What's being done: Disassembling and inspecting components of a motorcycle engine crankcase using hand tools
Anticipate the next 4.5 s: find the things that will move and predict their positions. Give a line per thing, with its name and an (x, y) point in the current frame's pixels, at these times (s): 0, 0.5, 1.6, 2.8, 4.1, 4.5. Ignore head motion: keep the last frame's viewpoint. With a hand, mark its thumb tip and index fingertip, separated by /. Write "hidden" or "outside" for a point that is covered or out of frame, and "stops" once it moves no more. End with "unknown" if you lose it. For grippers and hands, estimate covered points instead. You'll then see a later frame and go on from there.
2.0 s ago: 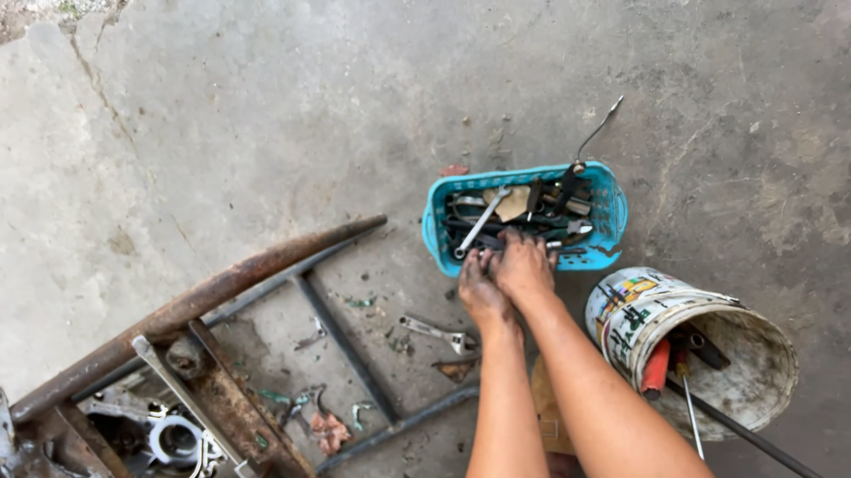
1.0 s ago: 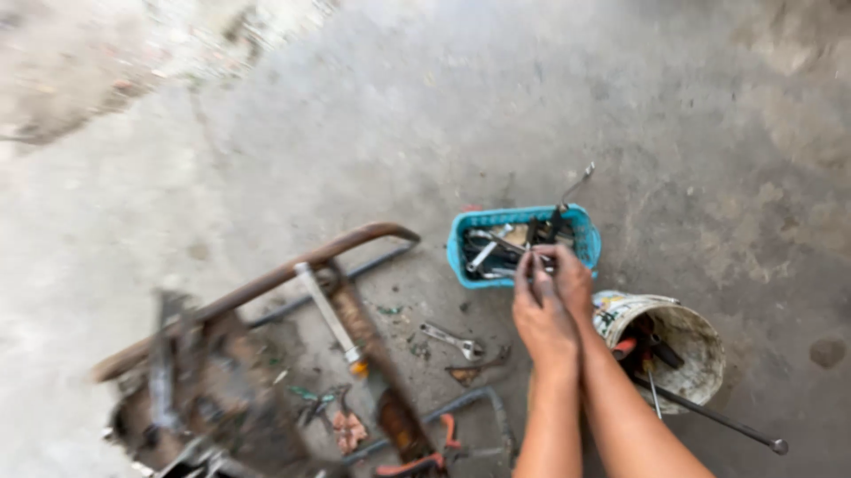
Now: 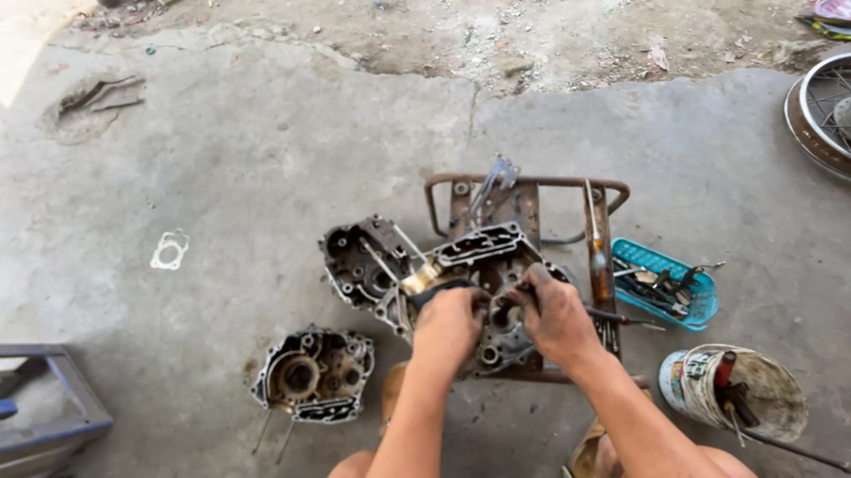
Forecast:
dark steel punch rod: (505, 291) (508, 297) (516, 286) (615, 277) (638, 286) hidden
left hand: (482, 314)/(486, 307) (480, 324)/(483, 314) (484, 308)/(479, 301) (578, 272)/(578, 266) (631, 271)/(629, 266) (636, 283)/(636, 281)
right hand: (512, 295)/(522, 292) (515, 299)/(525, 294) (552, 270)/(532, 267) (661, 280)/(644, 286) (650, 304)/(649, 299) (682, 347)/(685, 342)

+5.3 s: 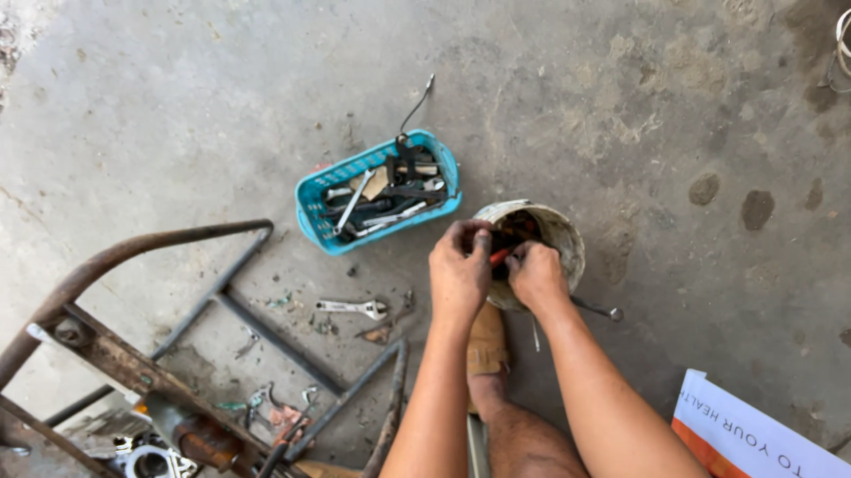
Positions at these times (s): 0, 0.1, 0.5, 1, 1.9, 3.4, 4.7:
L-shaped socket wrench: hidden hidden (516, 238) (317, 329) outside outside outside
left hand: (481, 237)/(487, 229) (479, 237)/(485, 230) (472, 255)/(476, 239) (244, 364)/(264, 334) outside outside outside
right hand: (512, 262)/(517, 260) (516, 257)/(520, 258) (559, 212)/(548, 212) (392, 306)/(370, 294) outside outside outside

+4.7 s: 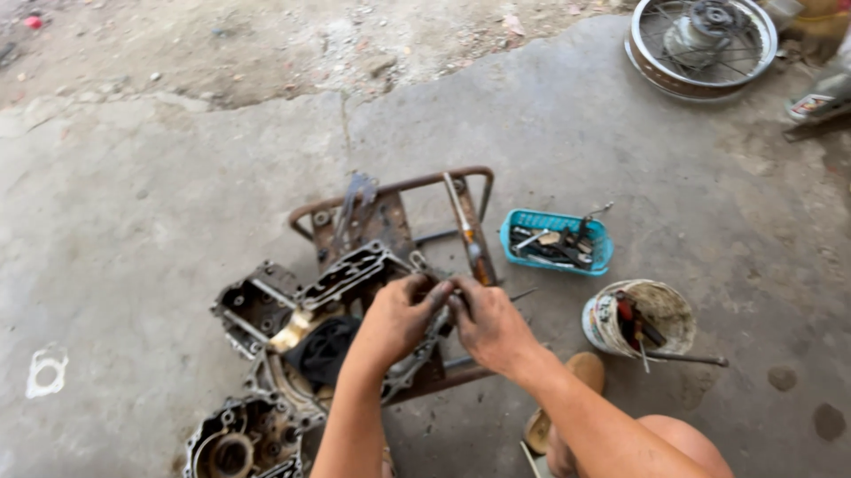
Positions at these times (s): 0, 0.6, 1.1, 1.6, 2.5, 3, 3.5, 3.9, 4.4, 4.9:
L-shaped socket wrench: (449, 295) (465, 287) (456, 272) (501, 280) (515, 270) (542, 264) (610, 300) (576, 289) (544, 247) (509, 247)
left hand: (449, 288)/(439, 293) (465, 272)/(465, 276) (455, 269)/(453, 271) (490, 283)/(491, 275) (510, 278)/(504, 267) (536, 270)/(529, 262) (597, 292)/(598, 288) (576, 285)/(577, 279) (542, 263)/(540, 244) (512, 259)/(507, 247)
right hand: (455, 301)/(445, 293) (465, 300)/(465, 310) (449, 299)/(455, 307) (497, 294)/(500, 288) (522, 285)/(514, 275) (549, 278)/(540, 270) (603, 295)/(601, 298) (573, 285)/(571, 290) (594, 262)/(587, 259) (571, 284)/(565, 280)

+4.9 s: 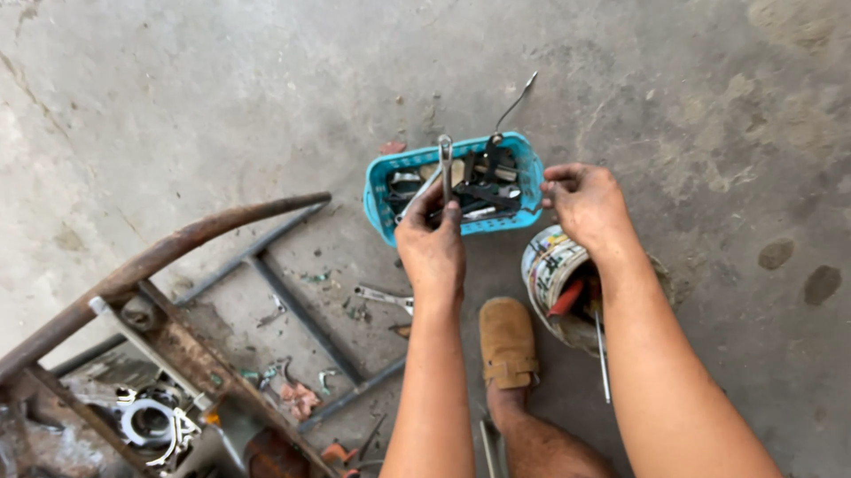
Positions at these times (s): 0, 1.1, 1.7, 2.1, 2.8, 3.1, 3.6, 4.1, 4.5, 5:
L-shaped socket wrench: (445, 179) (419, 181) (439, 186) (448, 188) (447, 193) (416, 217) outside outside outside outside
silver deep socket: hidden (499, 174) (493, 178) (482, 181) (469, 169) (459, 163) outside outside outside outside
black tool with long bent metal rod: (496, 133) (478, 138) (470, 142) stops
left hand: (455, 203)/(442, 179) (428, 199)/(415, 184) (448, 199)/(436, 186) (457, 203)/(446, 191) (461, 200)/(456, 202) (438, 241)/(421, 215) outside outside outside outside
right hand: (554, 187)/(544, 177) (514, 183)/(519, 163) (497, 189)/(509, 178) (483, 196)/(490, 184) (473, 196)/(475, 177) (438, 229)/(438, 154) outside outside outside outside

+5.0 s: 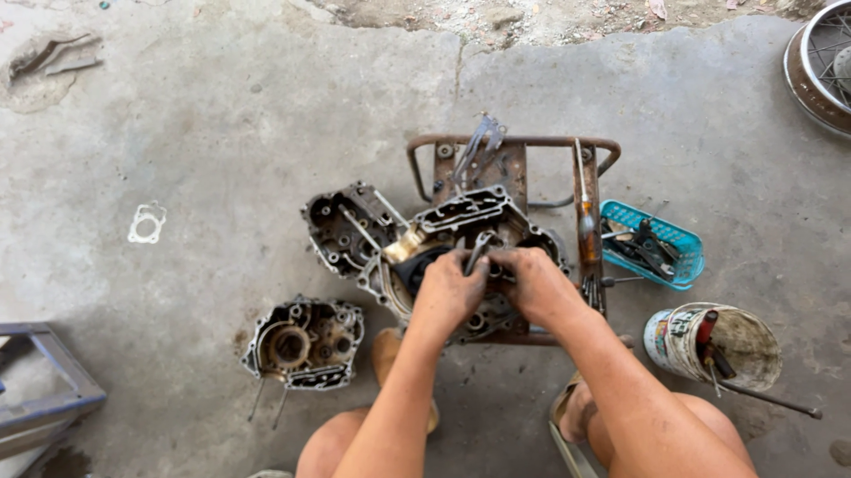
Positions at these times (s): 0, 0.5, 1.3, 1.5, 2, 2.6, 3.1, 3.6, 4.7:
L-shaped socket wrench: (473, 258) (477, 259) (484, 250) (481, 251) (479, 249) (481, 248) (497, 244) (520, 226) (591, 272)
silver deep socket: (495, 268) (485, 272) (488, 266) (486, 267) (481, 265) (481, 269) (496, 276) (510, 243) (561, 288)
left hand: (483, 263)/(479, 268) (482, 272)/(477, 268) (486, 259)/(476, 262) (483, 261)/(472, 262) (474, 257)/(472, 263) (473, 260)/(471, 264) (497, 262)/(488, 254) (532, 250)/(506, 236) (590, 298)/(592, 276)
right hand: (501, 285)/(483, 268) (493, 291)/(488, 277) (489, 288)/(494, 281) (485, 292)/(491, 283) (484, 292)/(488, 276) (487, 306)/(490, 277) (496, 303)/(499, 270) (509, 278)/(525, 272) (574, 280)/(564, 271)

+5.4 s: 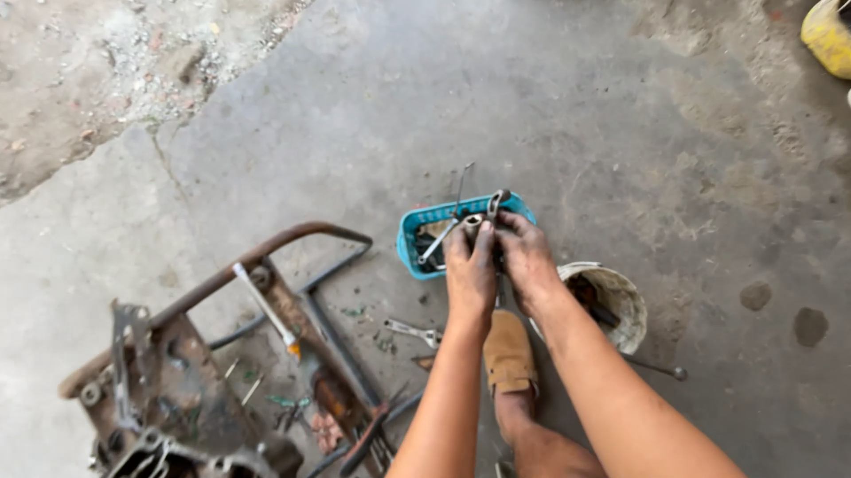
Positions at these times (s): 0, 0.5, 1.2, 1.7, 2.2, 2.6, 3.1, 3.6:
dark steel punch rod: hidden hidden hidden hidden (438, 262) (443, 202) (356, 280) (229, 431)
L-shaped socket wrench: (496, 219) (501, 236) (514, 231) stops
left hand: (489, 228)/(485, 228) (491, 242)/(492, 234) (464, 273)/(450, 270) (458, 264)/(447, 263) (457, 262)/(463, 266) (454, 216)/(454, 218) (351, 302)/(351, 281) outside
right hand: (494, 231)/(491, 215) (491, 237)/(502, 228) (470, 280)/(461, 274) (466, 273)/(465, 267) (466, 263)/(471, 268) (465, 226)/(458, 222) (369, 305)/(363, 278) (286, 474)/(275, 400)

